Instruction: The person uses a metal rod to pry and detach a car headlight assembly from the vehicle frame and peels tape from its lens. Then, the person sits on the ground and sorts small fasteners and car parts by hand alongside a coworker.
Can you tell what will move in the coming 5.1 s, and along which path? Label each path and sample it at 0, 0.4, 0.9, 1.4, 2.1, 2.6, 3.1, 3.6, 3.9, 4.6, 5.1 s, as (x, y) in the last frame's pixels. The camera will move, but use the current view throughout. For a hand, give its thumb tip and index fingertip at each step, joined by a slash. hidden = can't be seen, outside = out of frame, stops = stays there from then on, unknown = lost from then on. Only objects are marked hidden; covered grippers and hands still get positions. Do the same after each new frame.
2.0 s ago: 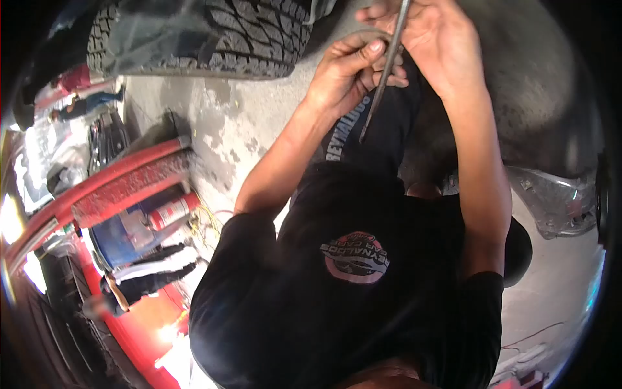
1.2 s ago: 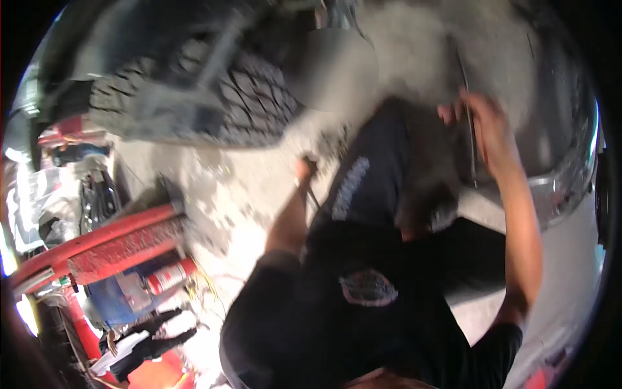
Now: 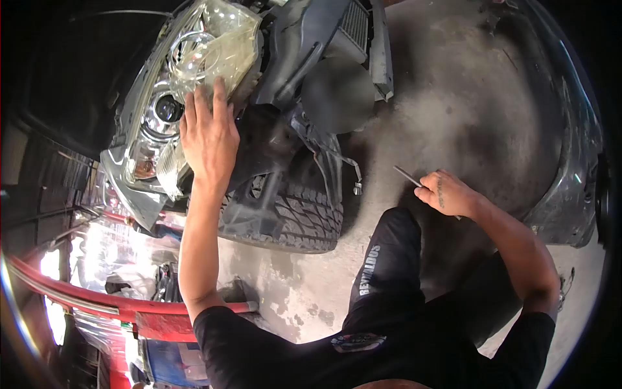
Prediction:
metal T-handle socket wrench: (424, 188) (421, 184) (426, 160) (425, 156) (429, 180) (461, 195) outside hidden (36, 97) (33, 134) (32, 167)
left hand: (228, 104)/(220, 74) (226, 107)/(220, 78) (232, 101)/(229, 72) (175, 16)/(164, 2) (176, 25)/(167, 23) (143, 43)/(143, 36) (136, 59)/(134, 46) (58, 111)/(62, 94) (49, 106)/(53, 98) (61, 136)/(61, 132) (54, 155)/(53, 143)
right hand: (418, 189)/(430, 193) (416, 185)/(425, 187) (425, 170)/(427, 173) (423, 158)/(427, 156) (424, 181)/(434, 175) (450, 197)/(467, 200) outside unknown

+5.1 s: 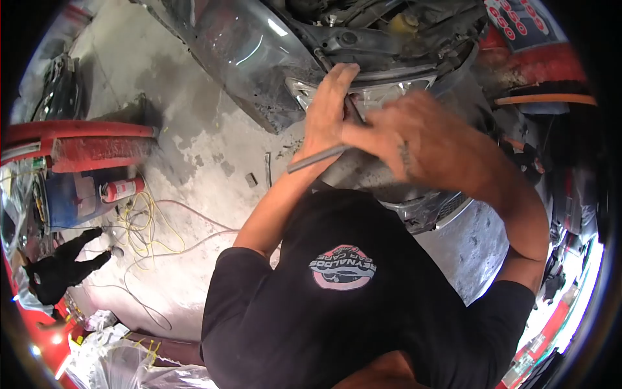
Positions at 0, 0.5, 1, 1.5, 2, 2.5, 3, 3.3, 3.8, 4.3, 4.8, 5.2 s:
metal T-handle socket wrench: (356, 119) (400, 98) (389, 90) (388, 79) (371, 72) (400, 94) (392, 88) (389, 83) (392, 80) (390, 83) (376, 89) (382, 100)
left hand: (349, 97)/(352, 66) (371, 90)/(385, 73) (373, 94)/(386, 66) (373, 74)/(376, 65) (352, 72)/(356, 56) (349, 85)/(367, 69) (369, 80)/(379, 71) (352, 73)/(362, 57) (356, 72)/(360, 61) (344, 81)/(357, 67) (354, 83)/(368, 71) (364, 72)/(364, 58)
right hand: (377, 148)/(361, 134) (472, 106)/(487, 91) (416, 117)/(396, 96) (424, 124)/(418, 93) (462, 90)/(462, 72) (386, 99)/(396, 65) (392, 91)/(389, 64) (386, 85)/(391, 56) (389, 76)/(386, 51) (384, 83)/(384, 58) (375, 94)/(383, 67) (370, 87)/(380, 59)

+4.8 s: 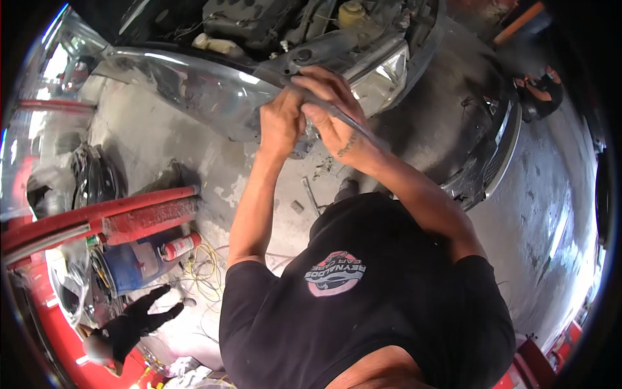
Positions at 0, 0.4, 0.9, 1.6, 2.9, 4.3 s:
metal T-handle socket wrench: (316, 100) (327, 107) (295, 99) (303, 81) (314, 77) (408, 4)
left hand: (306, 102)/(310, 85) (305, 90)/(298, 78) (314, 82)/(303, 73) (302, 99)/(294, 85) (284, 94)/(282, 80) (312, 88)/(315, 88)
right hand: (302, 111)/(298, 84) (302, 105)/(296, 77) (300, 100)/(292, 73) (299, 104)/(304, 72) (316, 97)/(316, 82) (401, 13)/(407, 21)

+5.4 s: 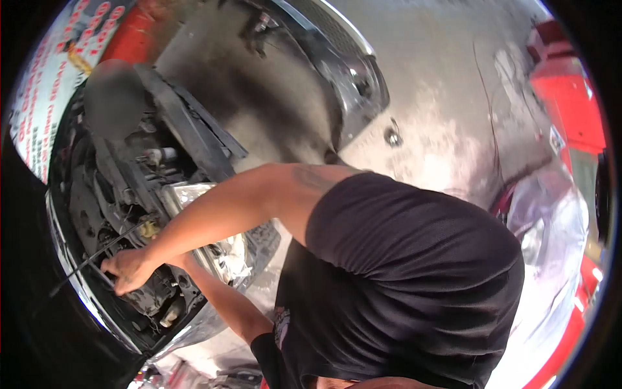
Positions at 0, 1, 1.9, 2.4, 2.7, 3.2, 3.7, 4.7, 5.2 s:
metal T-handle socket wrench: (105, 267) (110, 275) (114, 290) (129, 236) (137, 247) (150, 263) (150, 254) stops
left hand: (160, 234)/(161, 235) (148, 264)/(152, 259) (143, 268)/(147, 263) (127, 256)/(130, 258) (128, 260)/(137, 270) (155, 265)/(158, 280) (152, 258)/(157, 272) (149, 254)/(157, 265) (152, 247)/(162, 256)
right hand: (119, 286)/(108, 267) (120, 300)/(113, 277) (126, 310)/(124, 292) (297, 174)/(296, 169) (383, 168)/(385, 166) (380, 169)/(382, 167) stops

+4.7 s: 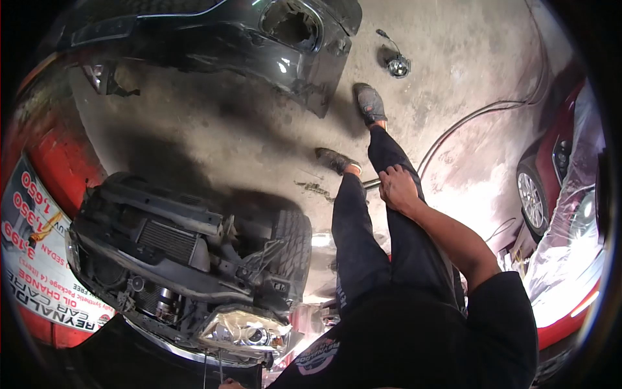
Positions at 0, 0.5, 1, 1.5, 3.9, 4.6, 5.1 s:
metal T-handle socket wrench: (221, 370) (222, 368) (223, 372) (222, 370) outside stops
left hand: (223, 370)/(231, 372) (221, 365)/(230, 365) (223, 369)/(230, 367) (222, 378)/(229, 373) outside/(219, 387) outside outside
right hand: (383, 183)/(385, 178) (383, 186)/(385, 180) (383, 189)/(385, 184) (386, 183)/(387, 181) outside outside outside

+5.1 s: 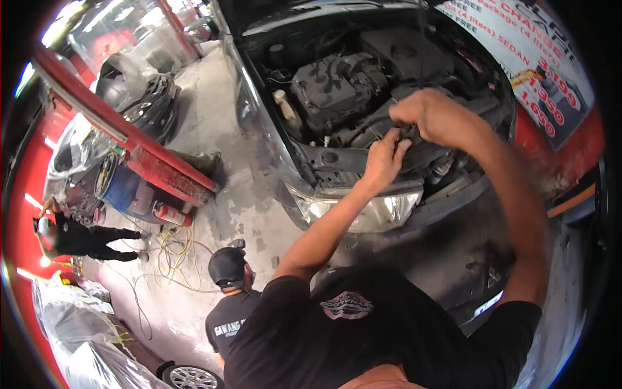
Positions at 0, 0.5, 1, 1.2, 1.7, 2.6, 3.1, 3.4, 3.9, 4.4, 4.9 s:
metal T-handle socket wrench: (403, 128) (408, 121) (409, 128) (414, 132) (416, 127) (414, 118) (408, 116) (410, 128) (404, 115) (397, 110) (420, 109)
right hand: (410, 129)/(403, 117) (410, 122)/(420, 122) (420, 104)/(423, 98) (416, 127)/(422, 119) (430, 127)/(413, 107) (397, 97)/(397, 97) (426, 129)/(417, 120) (409, 84)/(407, 96) (427, 140)/(425, 120) (388, 95)/(385, 84) (431, 119)/(425, 107)

